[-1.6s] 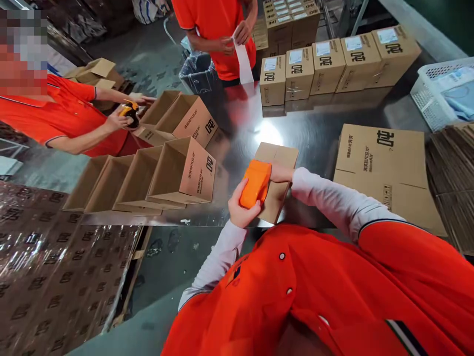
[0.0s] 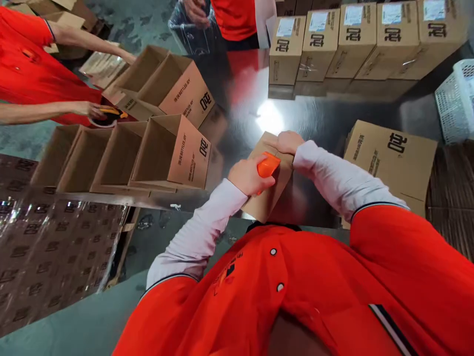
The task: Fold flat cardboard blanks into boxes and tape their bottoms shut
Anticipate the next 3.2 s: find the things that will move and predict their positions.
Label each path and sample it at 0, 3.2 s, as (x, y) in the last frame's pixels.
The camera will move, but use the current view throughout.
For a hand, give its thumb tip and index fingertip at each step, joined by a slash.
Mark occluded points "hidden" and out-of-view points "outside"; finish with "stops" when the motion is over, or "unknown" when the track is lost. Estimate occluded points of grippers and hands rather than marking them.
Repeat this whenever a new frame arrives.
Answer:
orange tape dispenser: (267, 165) (278, 160)
small cardboard box: (267, 178) (205, 162)
small cardboard box: (391, 163) (340, 161)
left hand: (270, 180)/(266, 159) (293, 162)/(279, 163)
right hand: (264, 140)/(280, 144) (323, 198)/(318, 197)

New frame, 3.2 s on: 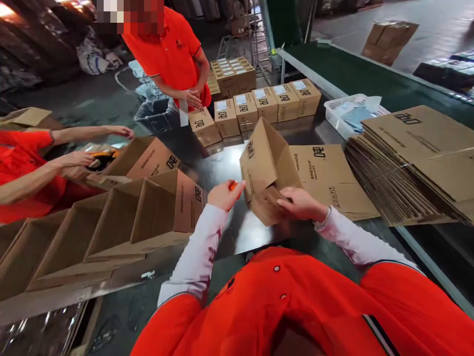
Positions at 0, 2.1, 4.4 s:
orange tape dispenser: (233, 186) (224, 211) (239, 196)
small cardboard box: (270, 170) (249, 204) (245, 208)
left hand: (242, 182)/(236, 188) (233, 226)/(219, 208) (242, 209)/(238, 192)
right hand: (277, 203)/(276, 204) (239, 200)/(231, 201) (234, 176)/(249, 177)

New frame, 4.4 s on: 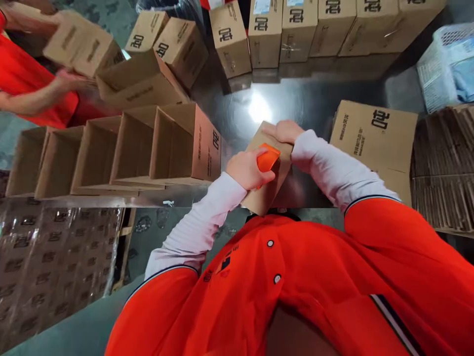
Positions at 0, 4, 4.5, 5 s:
orange tape dispenser: (267, 158) (257, 114) (223, 145) (240, 138)
small cardboard box: (267, 170) (183, 143) stops
small cardboard box: (374, 146) (305, 133) (265, 163) (281, 165)
left hand: (268, 175)/(266, 152) (282, 127)/(268, 127) (239, 157)/(236, 155) (258, 157)/(257, 153)
right hand: (262, 130)/(279, 135) (293, 182)/(292, 188) unknown

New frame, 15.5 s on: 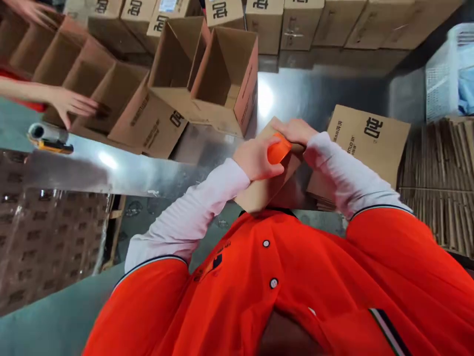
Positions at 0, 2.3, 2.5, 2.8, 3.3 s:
orange tape dispenser: (278, 149) hidden hidden (233, 200) (266, 186)
flat cardboard blank: (364, 148) (364, 148) (364, 148) (347, 163) (351, 157)

